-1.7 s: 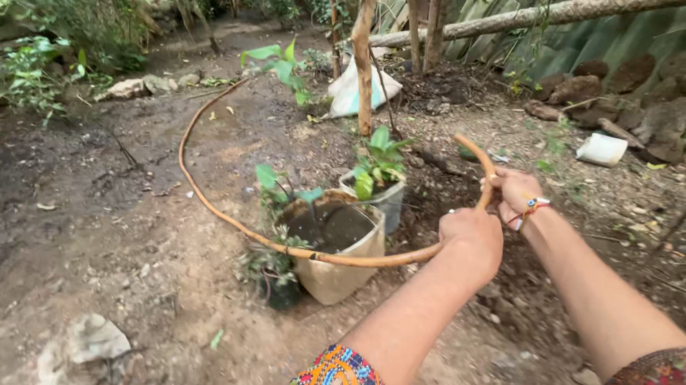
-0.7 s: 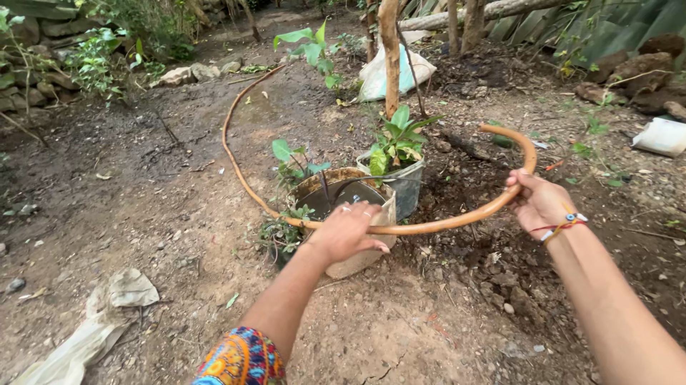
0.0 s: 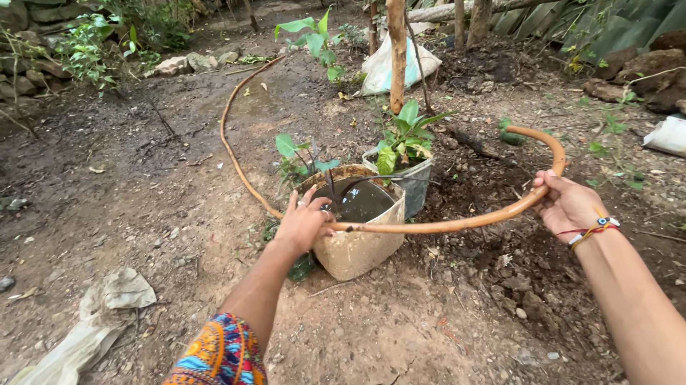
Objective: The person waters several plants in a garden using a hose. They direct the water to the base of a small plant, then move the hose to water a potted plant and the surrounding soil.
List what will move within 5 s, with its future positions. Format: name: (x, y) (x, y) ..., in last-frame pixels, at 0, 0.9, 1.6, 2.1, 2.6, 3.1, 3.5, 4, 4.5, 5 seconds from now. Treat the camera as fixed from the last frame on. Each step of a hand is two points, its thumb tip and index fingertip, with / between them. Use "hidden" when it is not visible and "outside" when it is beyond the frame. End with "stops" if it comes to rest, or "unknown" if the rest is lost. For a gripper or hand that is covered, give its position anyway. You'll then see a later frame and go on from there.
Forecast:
orange garden hose: (273, 211) (282, 307) (331, 308) (313, 305) (333, 311) (325, 311) (314, 301) (328, 307) (349, 312) (543, 311)
left hand: (332, 238)/(333, 224) (338, 361)/(337, 336) (405, 338)/(395, 327) (407, 296)/(402, 275) (469, 240)/(455, 249) (474, 237)/(476, 229) (498, 252)/(489, 231) (507, 249)/(497, 222) (502, 269)/(502, 244) (509, 253)/(519, 230)
right hand: (553, 171)/(543, 174) (497, 195)/(492, 199) (596, 214)/(587, 212) (567, 206)/(561, 201) (561, 214)/(554, 210) (576, 252)/(579, 253) (559, 274)/(565, 279) (569, 235)/(564, 241) (547, 238)/(545, 233) (565, 246)/(570, 242)

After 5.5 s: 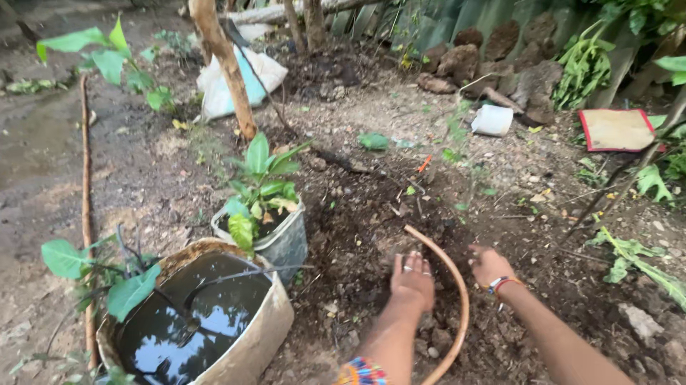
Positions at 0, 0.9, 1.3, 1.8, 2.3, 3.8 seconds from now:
orange garden hose: (463, 315) (466, 297) (456, 293) (458, 282) (484, 297) (525, 341)
left hand: (425, 287)/(423, 257) (403, 264)/(403, 237) (360, 231)/(357, 227) (375, 213)/(379, 208) (403, 231)/(404, 226) (465, 276)/(487, 242)
right hand: (472, 263)/(471, 246) (438, 257)/(446, 248) (422, 246)/(419, 238) (432, 251)/(426, 238) (459, 267)/(457, 257) (540, 303)/(536, 319)

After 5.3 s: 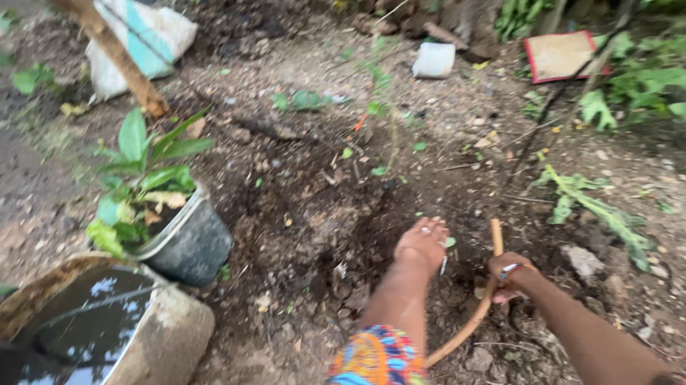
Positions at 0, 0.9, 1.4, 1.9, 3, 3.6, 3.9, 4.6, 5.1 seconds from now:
orange garden hose: (475, 320) outside outside outside (456, 307) (474, 318) (477, 317) (469, 308) (462, 299)
left hand: (436, 248)/(445, 229) (441, 256)/(449, 217) (407, 218)/(392, 193) (411, 224)/(381, 194) (413, 251)/(429, 206) (414, 259)/(428, 219) (415, 256)/(431, 224) stops
right hand: (495, 263)/(495, 281) (482, 242)/(490, 261) (434, 220)/(442, 222) (433, 227)/(444, 218) (466, 234)/(475, 234) (495, 267)/(493, 284) (492, 263)/(495, 284) (489, 259)/(489, 278) (480, 250)/(480, 270)

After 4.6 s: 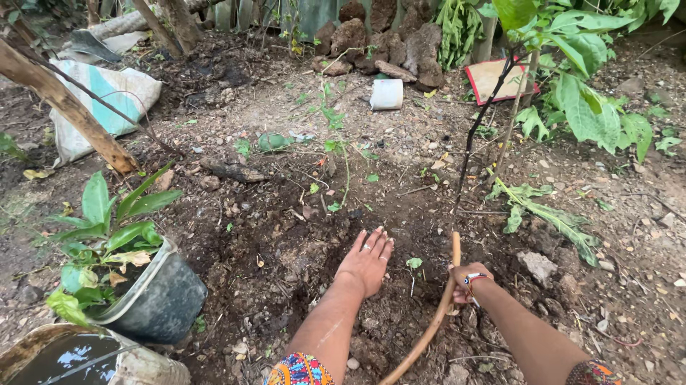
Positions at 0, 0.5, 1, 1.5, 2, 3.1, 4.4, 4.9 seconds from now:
orange garden hose: (438, 317) (432, 309) (435, 311) (424, 302) (447, 301) (442, 310) (451, 317) (445, 318)
left hand: (375, 269)/(390, 238) (373, 271)/(387, 240) (375, 279)/(385, 240) (416, 237)/(393, 221) (434, 244)/(447, 255) (427, 249)/(435, 259) (357, 280)/(371, 249) (362, 279)/(362, 255)
right hand: (450, 266)/(453, 285) (442, 259)/(444, 278) (445, 265)/(445, 278) (431, 240)/(425, 260) (442, 223)/(429, 226) (413, 225)/(418, 228) (447, 269)/(445, 269) (438, 281)/(446, 270)

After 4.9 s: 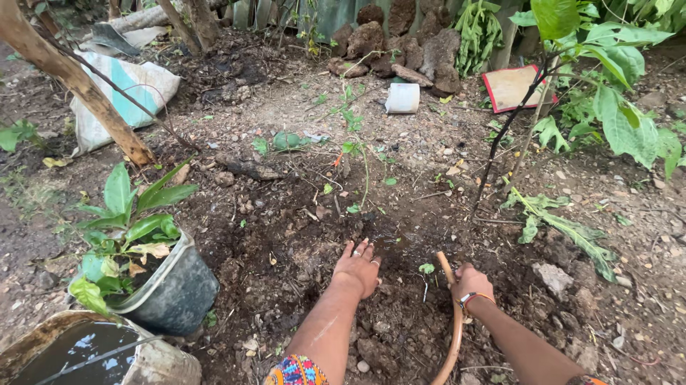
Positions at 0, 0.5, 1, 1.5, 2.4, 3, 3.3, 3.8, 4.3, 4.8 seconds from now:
orange garden hose: (458, 324) (463, 326) (467, 329) (482, 332) (472, 333) (465, 331) (472, 329) (466, 328) (468, 321) (479, 331)
left hand: (377, 280)/(377, 255) (375, 280)/(381, 254) (378, 275)/(384, 249) (381, 275)/(385, 249) (378, 275)/(384, 248) (379, 271)/(384, 240) (375, 272)/(381, 240) (373, 267)/(384, 239) (375, 271)/(381, 243) (366, 270)/(381, 246)
right hand: (452, 285)/(461, 275) (453, 284)/(465, 282) (464, 283)/(471, 287) (485, 292)/(491, 302) (473, 283)/(475, 289) (469, 282)/(471, 289) (478, 281)/(482, 290) (469, 273)/(473, 285) (471, 239)/(475, 246) (484, 235)/(474, 243)

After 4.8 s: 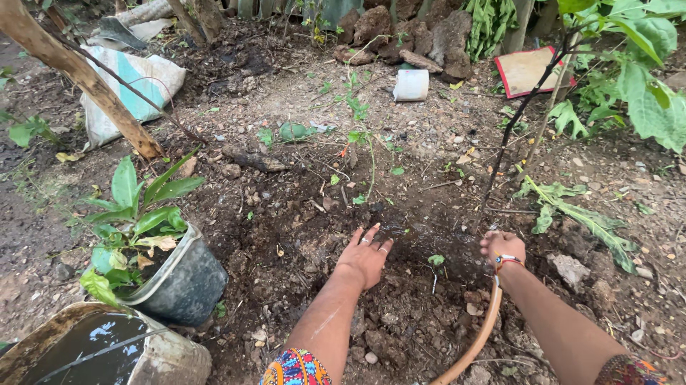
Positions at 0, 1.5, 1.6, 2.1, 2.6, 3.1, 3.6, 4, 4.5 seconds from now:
orange garden hose: (488, 326) (480, 324) (479, 324) (477, 327) (472, 326) (474, 324) stops
right hand: (495, 228)/(485, 237) (483, 276)/(495, 271) (483, 276)/(495, 270) (475, 270)/(482, 265) (473, 262)/(479, 259) (482, 262)/(489, 262) (479, 264)/(489, 263) (480, 262)/(488, 262) (480, 265)/(488, 274)

